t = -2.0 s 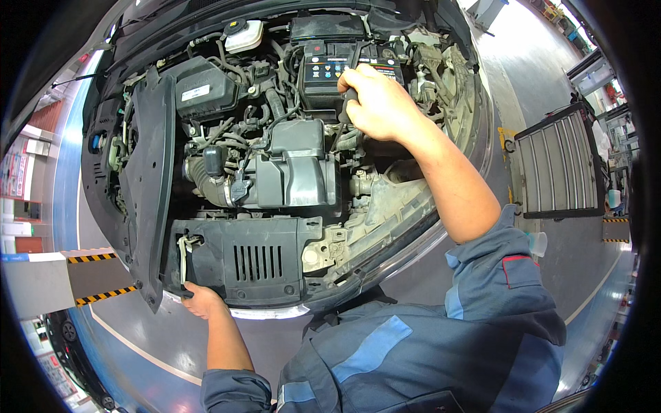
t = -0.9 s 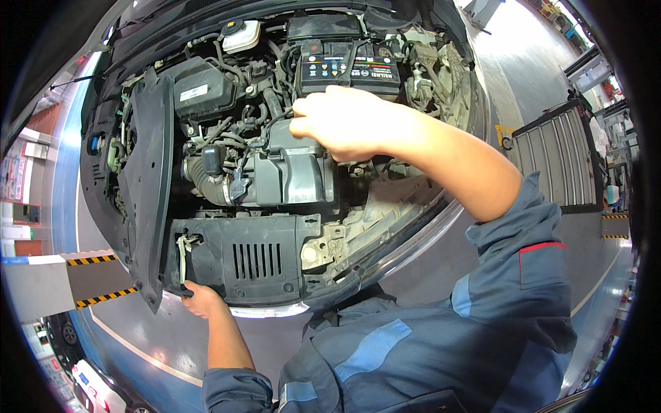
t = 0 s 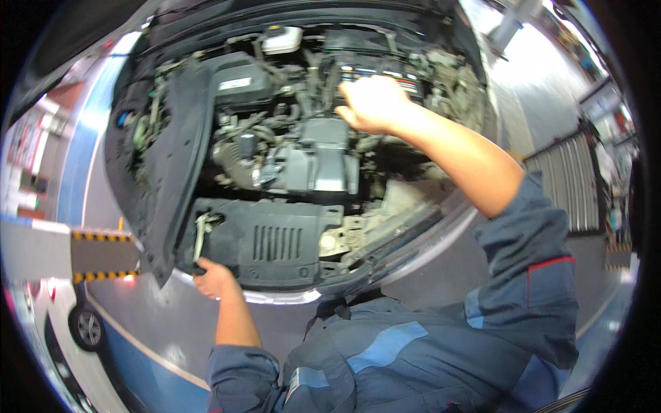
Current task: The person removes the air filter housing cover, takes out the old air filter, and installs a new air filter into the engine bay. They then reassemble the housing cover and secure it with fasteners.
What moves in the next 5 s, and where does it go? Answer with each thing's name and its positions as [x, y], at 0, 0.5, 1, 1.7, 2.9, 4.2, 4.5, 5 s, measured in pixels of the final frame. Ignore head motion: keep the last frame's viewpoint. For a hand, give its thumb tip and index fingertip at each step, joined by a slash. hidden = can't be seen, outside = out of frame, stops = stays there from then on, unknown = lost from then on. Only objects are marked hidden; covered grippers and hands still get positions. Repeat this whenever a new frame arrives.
left hand: [198, 258]/[195, 276] [210, 251]/[202, 269] stops
right hand: [342, 110]/[354, 98] [352, 100]/[369, 84] [382, 121]/[376, 100] [378, 129]/[376, 106] [369, 97]/[377, 85] [358, 97]/[368, 84] [365, 101]/[371, 88] [363, 104]/[363, 89]

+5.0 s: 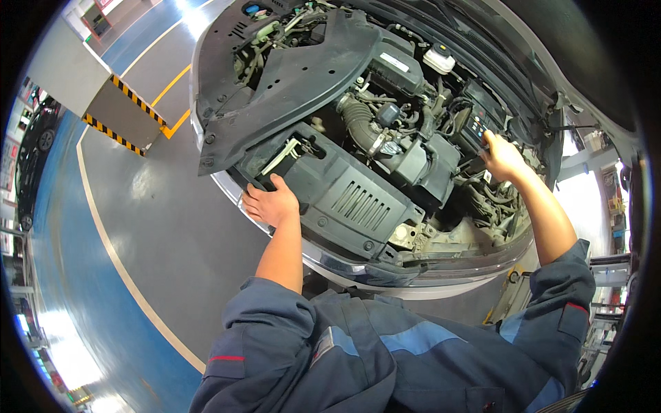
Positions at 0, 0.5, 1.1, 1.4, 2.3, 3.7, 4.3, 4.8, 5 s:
black-handled screwdriver: [466, 170] [467, 162] hidden hidden hidden [463, 165] [469, 162] [479, 182] [523, 216]
curved dark plastic cover panel: [299, 87] [299, 87] [299, 87] [299, 87] [299, 87] [299, 87] [310, 79] [312, 71] [332, 54]
left hand: [272, 176]/[246, 186] [266, 175]/[241, 186] [258, 170]/[233, 184] [253, 169]/[229, 185] [258, 171]/[233, 186] [266, 167]/[242, 155] [278, 133]/[263, 84] [267, 126]/[259, 79] [266, 128]/[264, 73]
right hand: [481, 153]/[486, 142] [476, 148]/[485, 144] [473, 153]/[472, 141] [472, 151]/[470, 133] [468, 151]/[475, 142] [478, 152]/[485, 156] [481, 159]/[491, 162] [503, 187]/[509, 192] [541, 237]/[536, 240]

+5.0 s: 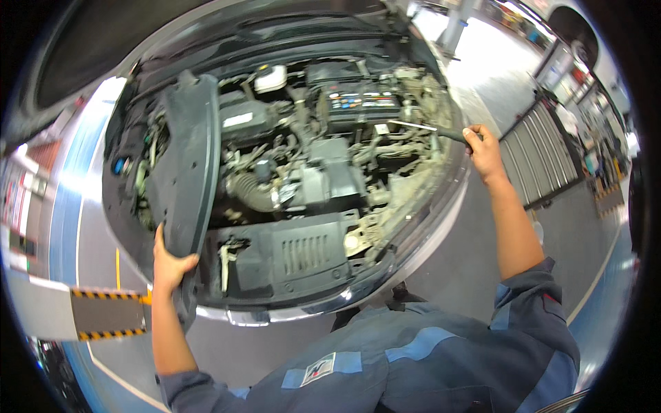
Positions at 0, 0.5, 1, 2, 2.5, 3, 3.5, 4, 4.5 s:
black-handled screwdriver: [436, 130] [502, 174] [509, 221] [492, 160] [483, 150] [479, 118] [419, 65] [424, 63] [425, 70]
curved dark plastic cover panel: [188, 165] [386, 145] [424, 140] [402, 110] [405, 115] [410, 139] [412, 129] [408, 115] [415, 115]
left hand: [195, 260]/[160, 223] [341, 275]/[309, 213] [392, 240]/[370, 182] [419, 256]/[372, 208] [413, 245]/[355, 200] [389, 238]/[361, 188] [352, 102]/[335, 106] [334, 84]/[331, 87] [354, 83]/[343, 84]
right hand: [465, 130]/[464, 134] [522, 185]/[515, 187] [523, 228]/[519, 234] [509, 172]/[497, 171] [495, 166]/[483, 164] [478, 136]/[474, 133] [432, 82]/[429, 71] [435, 80]/[433, 70] [436, 83]/[436, 75]

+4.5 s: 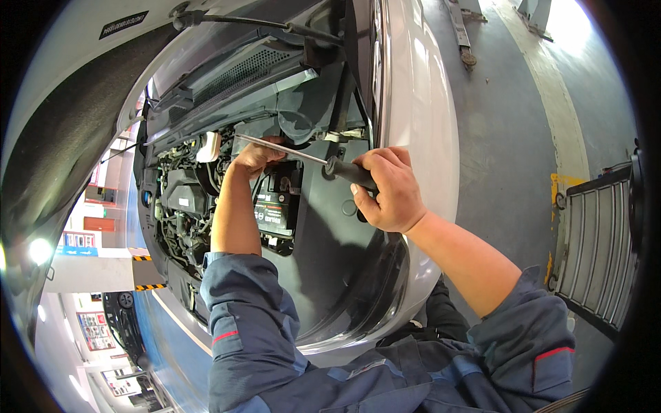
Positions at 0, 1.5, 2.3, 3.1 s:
black-handled screwdriver: [328, 164] [557, 211] hidden hidden
curved dark plastic cover panel: [325, 229] [295, 197] [308, 230] [314, 259]
left hand: [282, 149]/[283, 140] [268, 147]/[264, 138] [320, 290]/[299, 232] [346, 295]/[312, 227]
right hand: [359, 187]/[360, 168] [548, 227]/[550, 222] [513, 261]/[520, 249] [295, 147]/[281, 135]

